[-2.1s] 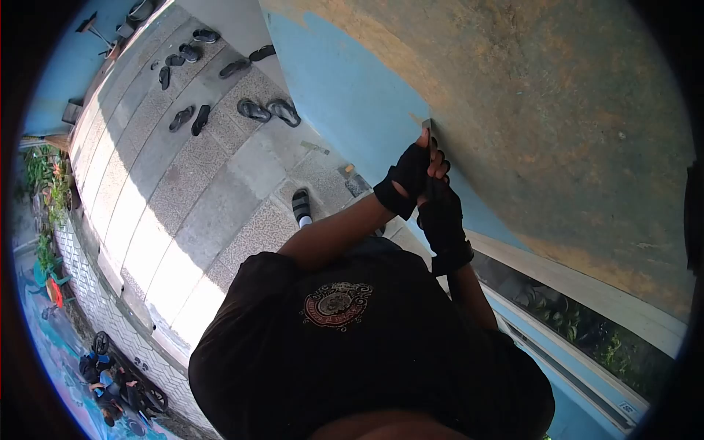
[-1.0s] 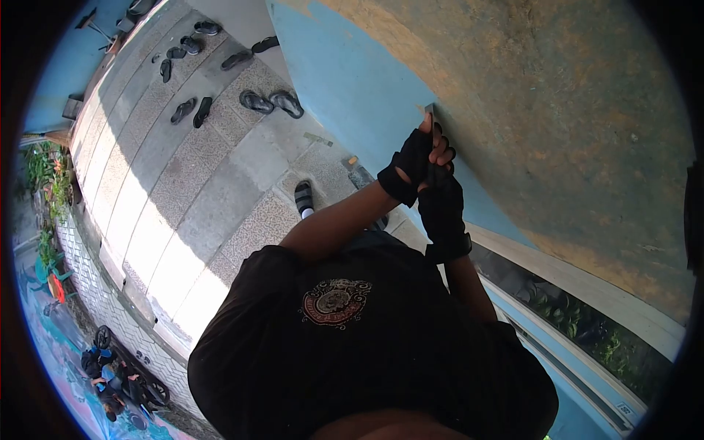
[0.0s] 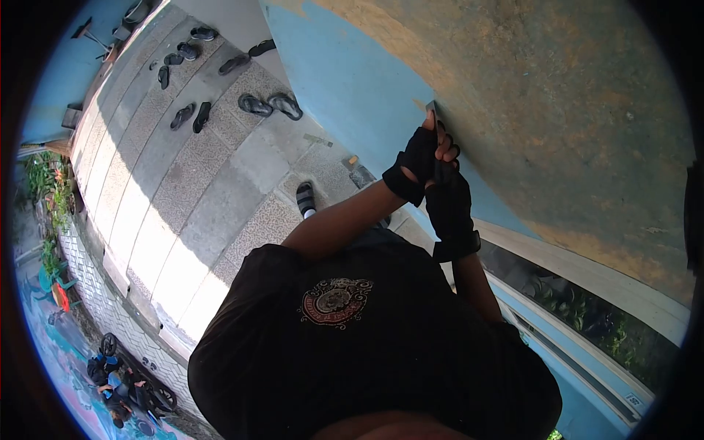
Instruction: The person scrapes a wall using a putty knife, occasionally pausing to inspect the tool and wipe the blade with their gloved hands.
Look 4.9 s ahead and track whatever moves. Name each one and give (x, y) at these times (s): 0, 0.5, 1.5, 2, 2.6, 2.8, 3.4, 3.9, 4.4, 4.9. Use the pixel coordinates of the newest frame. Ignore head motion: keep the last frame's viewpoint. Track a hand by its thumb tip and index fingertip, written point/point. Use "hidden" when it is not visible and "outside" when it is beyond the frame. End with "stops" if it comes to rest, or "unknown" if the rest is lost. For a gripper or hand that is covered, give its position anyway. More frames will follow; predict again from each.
metal putty knife with dark handle: (437, 128) (438, 125) (420, 118) (417, 120) (416, 121) (412, 114) (439, 157) (430, 243) (419, 272) (409, 237)
left hand: (421, 107)/(436, 135) (427, 110)/(441, 139) (411, 102)/(424, 130) (409, 104)/(416, 133) (407, 102)/(416, 131) (405, 97)/(414, 124) (433, 143)/(439, 168) (428, 251)/(430, 253) (409, 291)/(422, 280) (398, 249)/(405, 250)
right hand: (428, 178)/(434, 161) (429, 183)/(434, 167) (414, 168)/(421, 147) (407, 168)/(416, 148) (405, 170)/(413, 155) (405, 162)/(415, 146) (419, 198)/(423, 186) (413, 280)/(415, 259) (402, 306)/(409, 281) (375, 275)/(391, 247)

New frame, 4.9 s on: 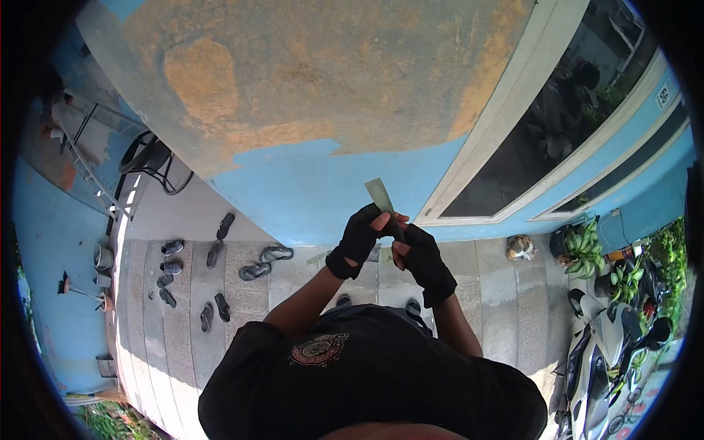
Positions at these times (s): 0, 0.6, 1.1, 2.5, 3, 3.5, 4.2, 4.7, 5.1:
metal putty knife with dark handle: (387, 207) (412, 207) (438, 204) hidden hidden (392, 197) (342, 165) (360, 155) (361, 157)
left hand: (384, 214)/(394, 216) (398, 215)/(406, 213) (405, 210)/(421, 214) (263, 298)/(268, 302) (311, 320)/(318, 321) (348, 208)/(356, 202) (337, 164)/(351, 172) (349, 150)/(365, 158) (349, 153)/(365, 163)
right hand: (396, 246)/(389, 225) (414, 240)/(409, 226) (440, 236)/(436, 221) (399, 335)/(397, 336) (455, 337)/(453, 339) (390, 220)/(388, 214) (345, 194)/(341, 193) (377, 183)/(370, 171) (377, 186)/(370, 172)

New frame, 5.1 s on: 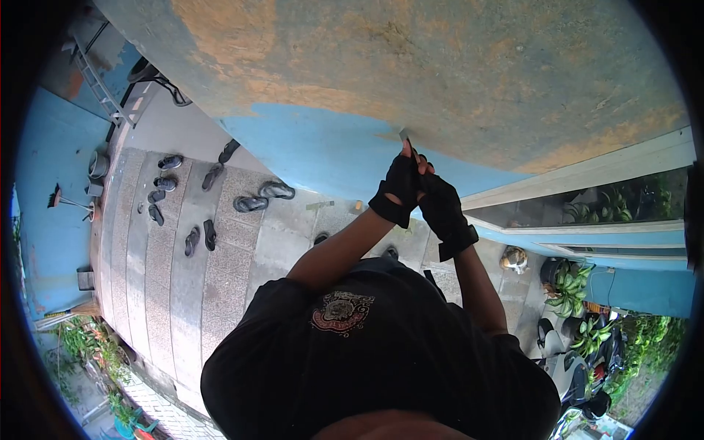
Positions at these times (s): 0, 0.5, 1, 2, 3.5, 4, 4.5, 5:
metal putty knife with dark handle: (412, 152) (407, 150) (404, 151) (404, 151) (399, 144) (396, 146) (409, 148) (405, 149)
left hand: (401, 143)/(415, 161) (392, 137)/(409, 156) (390, 137)/(406, 157) (391, 137)/(405, 153) (383, 137)/(403, 152) (380, 138)/(400, 157) (395, 139)/(413, 159) (388, 137)/(406, 155)
right hand: (420, 193)/(417, 174) (417, 188)/(413, 168) (413, 190)/(407, 170) (412, 185)/(410, 163) stops

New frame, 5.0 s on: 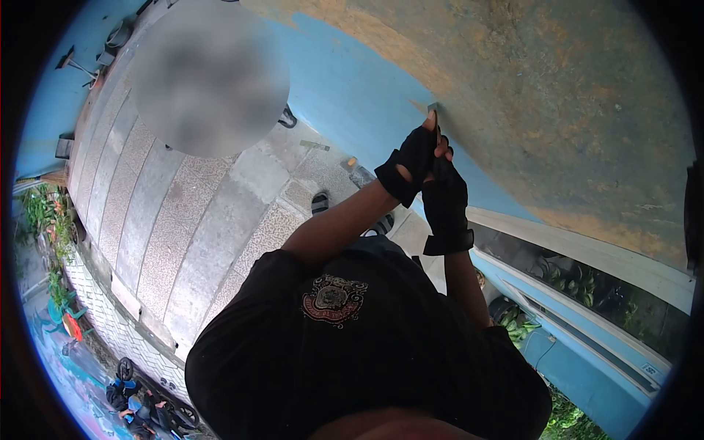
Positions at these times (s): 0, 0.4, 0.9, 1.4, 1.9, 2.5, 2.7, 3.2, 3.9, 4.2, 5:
metal putty knife with dark handle: (437, 130) (429, 122) (433, 125) (449, 153) (447, 150) (441, 127) (375, 132) (421, 150) (448, 133) (444, 127) (444, 126)
left hand: (425, 109)/(434, 137) (417, 104)/(430, 129) (421, 105)/(428, 132) (373, 125)/(387, 133) (352, 128)/(361, 133) (329, 142)/(338, 149) (336, 147)/(344, 155) (400, 155)/(414, 161) (436, 112)/(450, 138) (431, 107)/(446, 132) (432, 106)/(447, 133)
right hand: (426, 168)/(429, 151) (420, 168)/(424, 146) (422, 161)/(424, 145) (460, 203)/(460, 167) (457, 182)/(454, 165) (443, 153)/(442, 144) (384, 149)/(385, 139) (420, 181)/(419, 162) (438, 175)/(438, 172) (435, 171)/(431, 156) (435, 173)/(434, 155)

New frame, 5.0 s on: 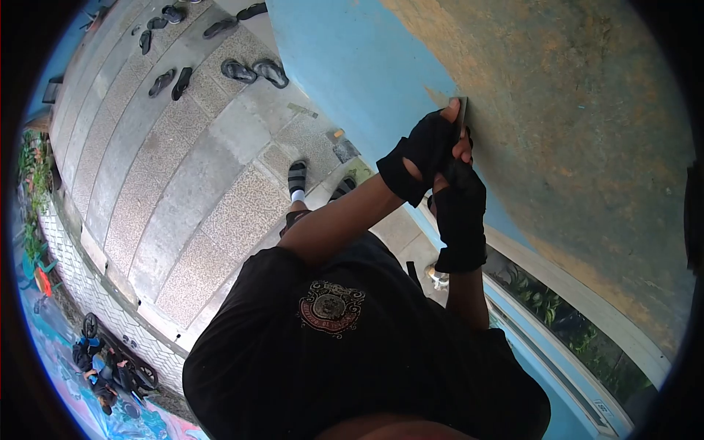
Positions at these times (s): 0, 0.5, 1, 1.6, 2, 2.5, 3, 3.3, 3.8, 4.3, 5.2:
metal putty knife with dark handle: (461, 126) (462, 134) (459, 138) (456, 130) (443, 114) (446, 121) (473, 154) (469, 144) (466, 136) (462, 137) (459, 131)
left hand: (453, 100)/(462, 136) (455, 105)/(461, 139) (451, 102)/(457, 135) (446, 96)/(454, 129) (431, 84)/(444, 117) (438, 91)/(447, 123) (463, 129)/(469, 162) (465, 124)/(467, 154) (475, 138)/(471, 141) (465, 172)/(454, 125) (457, 177)/(450, 122)
right hand: (437, 177)/(440, 156) (439, 170)/(438, 158) (437, 174)/(436, 163) (432, 168)/(432, 159) (426, 155)/(424, 148) (421, 163)/(426, 151) (460, 199)/(455, 181) (446, 197)/(450, 194) (449, 194)/(455, 151) (444, 181)/(460, 147) (459, 174)/(441, 151)

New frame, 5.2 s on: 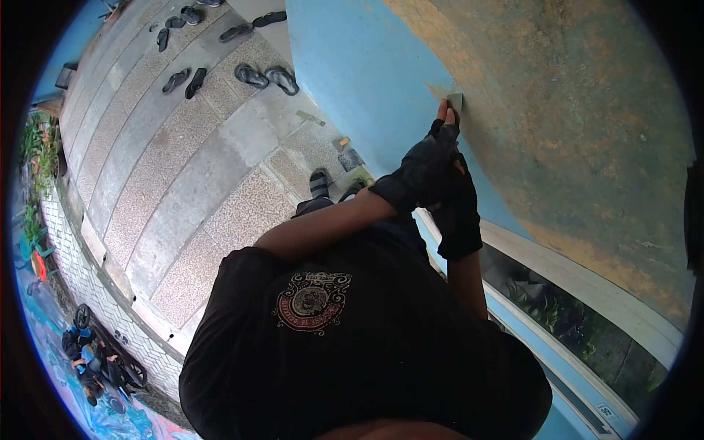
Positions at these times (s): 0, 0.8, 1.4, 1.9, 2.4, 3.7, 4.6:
metal putty knife with dark handle: (456, 121) (452, 112) (453, 116) (418, 101) (455, 141) (447, 108) (455, 119)
left hand: (456, 163)/(448, 112) (447, 148)/(451, 100) (449, 157)/(452, 133) (419, 126)/(412, 96) (446, 119)/(460, 151) (441, 89)/(450, 125) (445, 99)/(451, 135)
right hand: (457, 160)/(441, 141) (433, 156)/(439, 133) (446, 151)/(442, 133) (406, 137)/(413, 109) (437, 180)/(442, 184) (433, 157)/(435, 147) (430, 163)/(434, 152)

